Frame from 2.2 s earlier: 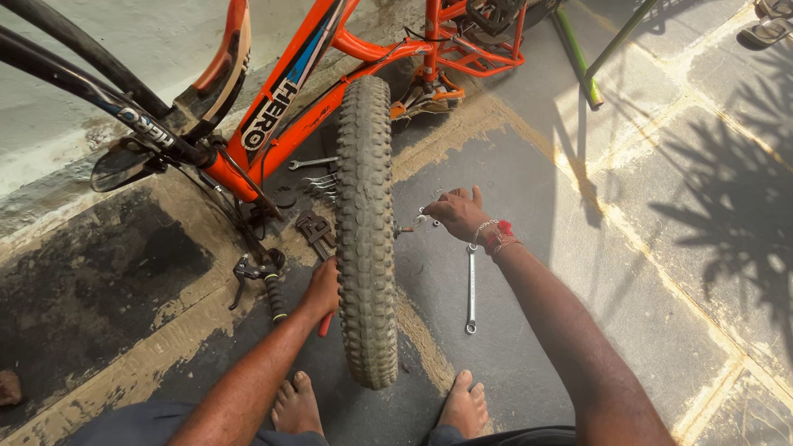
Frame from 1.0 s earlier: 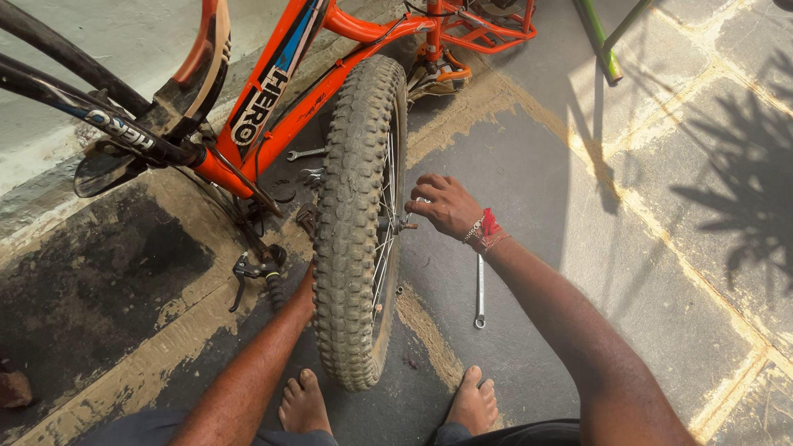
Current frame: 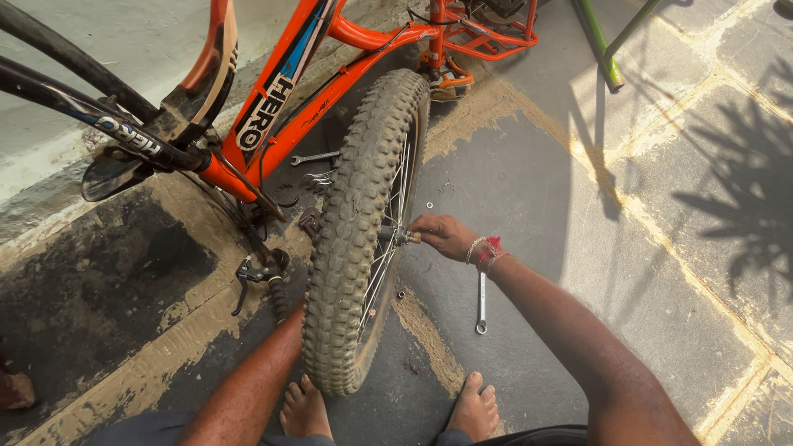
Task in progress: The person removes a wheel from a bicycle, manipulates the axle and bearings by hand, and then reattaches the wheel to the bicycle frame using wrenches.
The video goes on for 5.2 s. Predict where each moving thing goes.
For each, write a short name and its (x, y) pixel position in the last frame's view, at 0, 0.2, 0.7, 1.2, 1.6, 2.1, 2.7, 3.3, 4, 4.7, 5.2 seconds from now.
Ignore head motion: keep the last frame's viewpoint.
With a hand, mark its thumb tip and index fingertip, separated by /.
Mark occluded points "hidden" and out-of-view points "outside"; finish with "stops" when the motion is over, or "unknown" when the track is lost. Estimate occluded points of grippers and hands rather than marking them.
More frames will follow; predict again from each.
bicycle wheel with knobby tire: (365, 232) (369, 235) (370, 234) (375, 231) (378, 234) (374, 236) (398, 232) (415, 255) (436, 242) (429, 241) (429, 241)
red-handled pliers: hidden hidden hidden hidden hidden hidden (355, 277) (360, 279) (369, 274) (374, 270) (379, 271)
small silver combination wrench: (408, 235) (405, 237) (404, 239) (408, 273) (413, 276) (408, 275) (441, 235) (468, 202) (479, 191) (501, 168) (508, 163)
left hand: (368, 271)/(367, 258) (368, 272)/(368, 261) (364, 264)/(369, 262) (352, 255)/(364, 258) (355, 256)/(368, 257) (359, 261)/(369, 260) (365, 275)/(364, 266) (366, 278)/(367, 274) (377, 278)/(378, 264) (385, 273)/(388, 267) (382, 278)/(389, 262)
right hand: (415, 238)/(407, 235) (413, 241)/(407, 238) (402, 245)/(403, 238) (393, 269)/(410, 246) (406, 324)/(398, 281) (410, 311)/(406, 298) (428, 217)/(428, 186) (459, 202)/(460, 191) (461, 181)/(440, 177) (468, 223)/(466, 161) (483, 213)/(479, 152)

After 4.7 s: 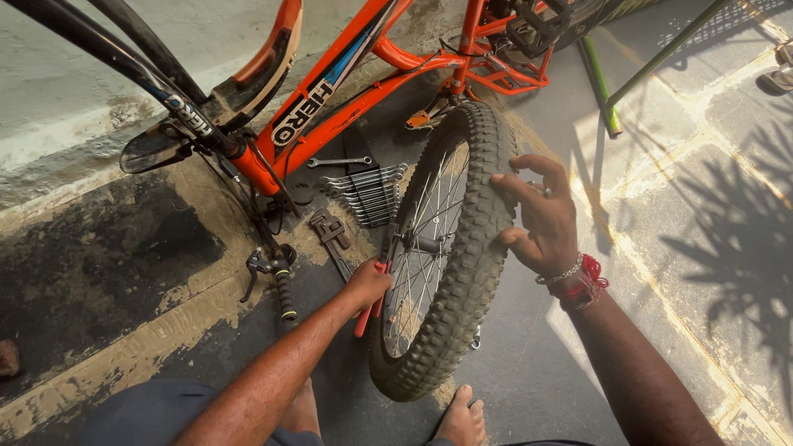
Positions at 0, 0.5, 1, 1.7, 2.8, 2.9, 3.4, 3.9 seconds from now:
bicycle wheel with knobby tire: (444, 250) (444, 250) (443, 248) (441, 250) (439, 251) (438, 251) (427, 249) (347, 231)
red-handled pliers: (378, 275) (382, 277) (383, 274) (386, 272) (387, 269) (386, 268) (379, 266) (342, 271)
small silver combination wrench: (535, 186) (541, 182) (545, 183) (536, 184) (533, 183) (532, 184) (469, 178) (410, 172)
left hand: (388, 279)/(391, 274) (385, 283)/(392, 270) (385, 284)/(392, 273) (390, 280)/(391, 267) (391, 275)/(388, 269) (388, 276)/(389, 266) (380, 267)/(380, 262) (361, 268)/(361, 266)
right hand: (502, 230)/(499, 177) (517, 222)/(511, 171) (516, 220)/(511, 172) (509, 226)/(505, 174) (504, 228)/(503, 173) (505, 228)/(501, 174) (473, 218)/(477, 168) (386, 197)/(377, 159)

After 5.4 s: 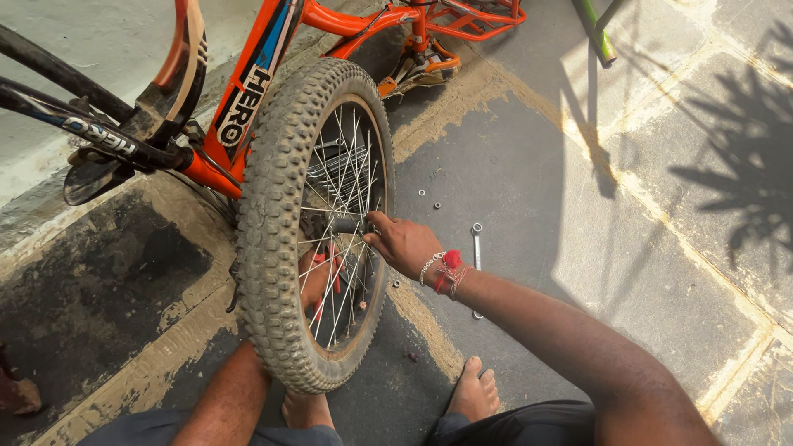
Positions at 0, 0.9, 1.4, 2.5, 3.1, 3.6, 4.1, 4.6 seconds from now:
bicycle wheel with knobby tire: (317, 225) (311, 225) (314, 225) (328, 222) (346, 222) stops
small silver combination wrench: hidden hidden hidden hidden (425, 186) (405, 207) (407, 204) hidden
left hand: (333, 263)/(334, 270) (337, 269)/(341, 270) (335, 260)/(343, 272) (334, 250)/(344, 267) (342, 265)/(353, 280) (341, 265)/(352, 279) (344, 261)/(356, 274) (350, 233)/(362, 245)
right hand: (366, 237)/(371, 218) (368, 235)/(385, 234) (372, 236)/(386, 234) (437, 220)/(436, 216) (428, 190)/(429, 177) (431, 179)/(422, 187) (415, 196)/(414, 177) (380, 244)/(376, 231)

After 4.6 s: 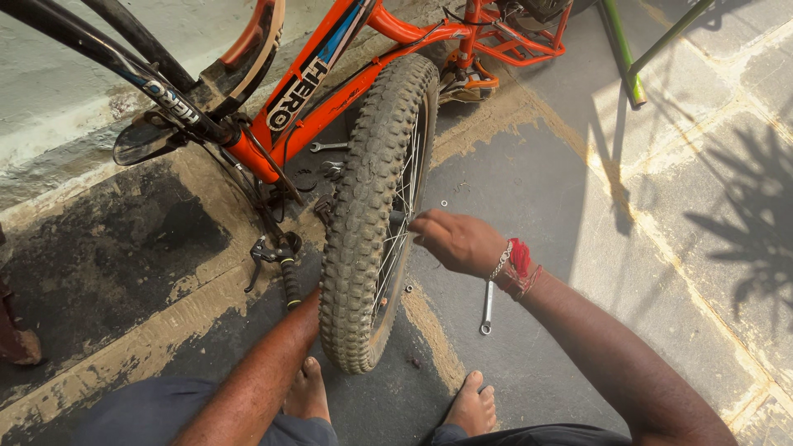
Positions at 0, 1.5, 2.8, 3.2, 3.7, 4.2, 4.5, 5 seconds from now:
bicycle wheel with knobby tire: (378, 216) (365, 213) (381, 214) (385, 216) (387, 217) (402, 216) (387, 213) (388, 224)
red-handled pliers: hidden (363, 261) hidden hidden hidden (362, 261) (349, 295) hidden
small silver combination wrench: hidden (429, 216) (420, 225) (422, 227) (418, 227) (431, 219) (428, 219) (432, 188)
left hand: (375, 229)/(385, 242) (362, 245)/(373, 256) (373, 239)/(385, 248) (372, 240)/(385, 248) (362, 240)/(379, 248) (364, 244)/(363, 259) (360, 237)/(376, 243) (350, 252)/(361, 252)
right hand: (417, 242)/(416, 228) (434, 222)/(435, 204) (424, 235)/(417, 209) (426, 236)/(418, 211) (424, 237)/(415, 213) (427, 235)/(427, 216) (426, 228)/(424, 194) (431, 164)/(435, 155)

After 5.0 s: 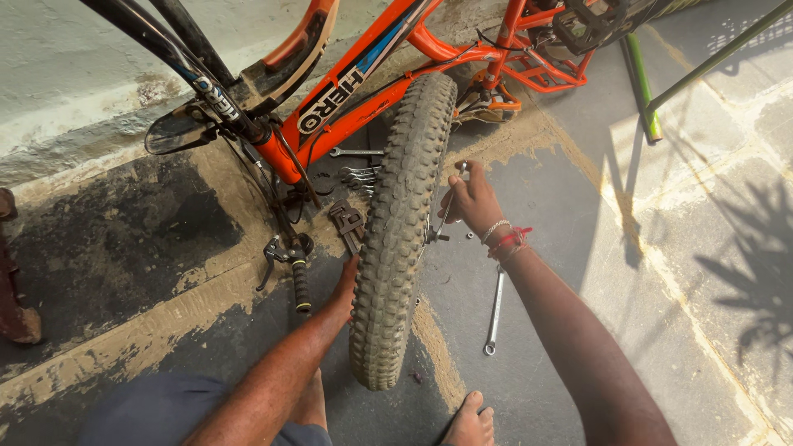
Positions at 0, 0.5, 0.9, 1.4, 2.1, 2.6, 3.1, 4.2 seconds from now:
small silver combination wrench: (451, 201) (438, 230) (430, 249) (431, 251) (443, 205) (454, 213) (470, 190) (447, 208)
left hand: (357, 255)/(367, 257) (370, 250)/(374, 263) (359, 249)/(375, 256) (371, 244)/(376, 258) (383, 245)/(389, 258) (379, 251)/(387, 260) (376, 251)/(389, 257) (358, 245)/(374, 247)
right hand: (453, 177)/(456, 168) (425, 247)/(422, 243) (433, 258)/(428, 261) (412, 295)/(415, 276) (444, 192)/(444, 190) (480, 166)/(462, 176) (478, 171)/(478, 160) (449, 197)/(453, 185)

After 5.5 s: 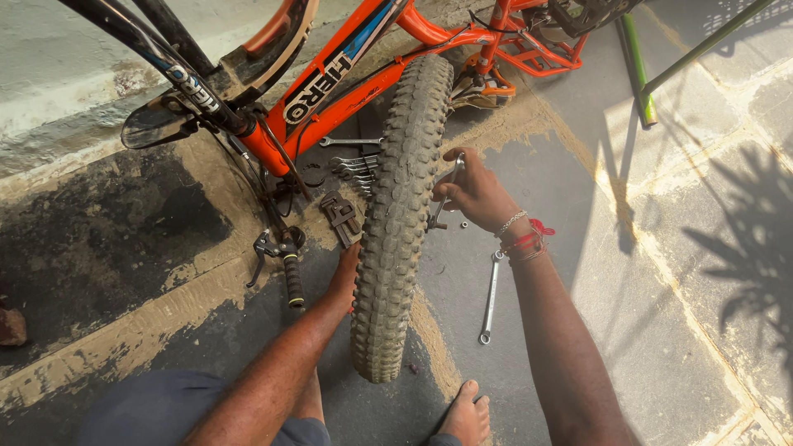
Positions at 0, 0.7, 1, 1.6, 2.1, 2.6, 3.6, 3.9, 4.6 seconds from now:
small silver combination wrench: (447, 190) (450, 197) (445, 206) (433, 213) (429, 222) (426, 220) (428, 220) (429, 222) (426, 255)
right hand: (442, 185)/(447, 162) (447, 192)/(449, 183) (443, 202)/(451, 192) (433, 225)/(428, 210) (430, 229)/(428, 216) (430, 224)/(426, 210) (431, 224)/(428, 212) (433, 225)/(430, 213) (425, 232)/(424, 251)

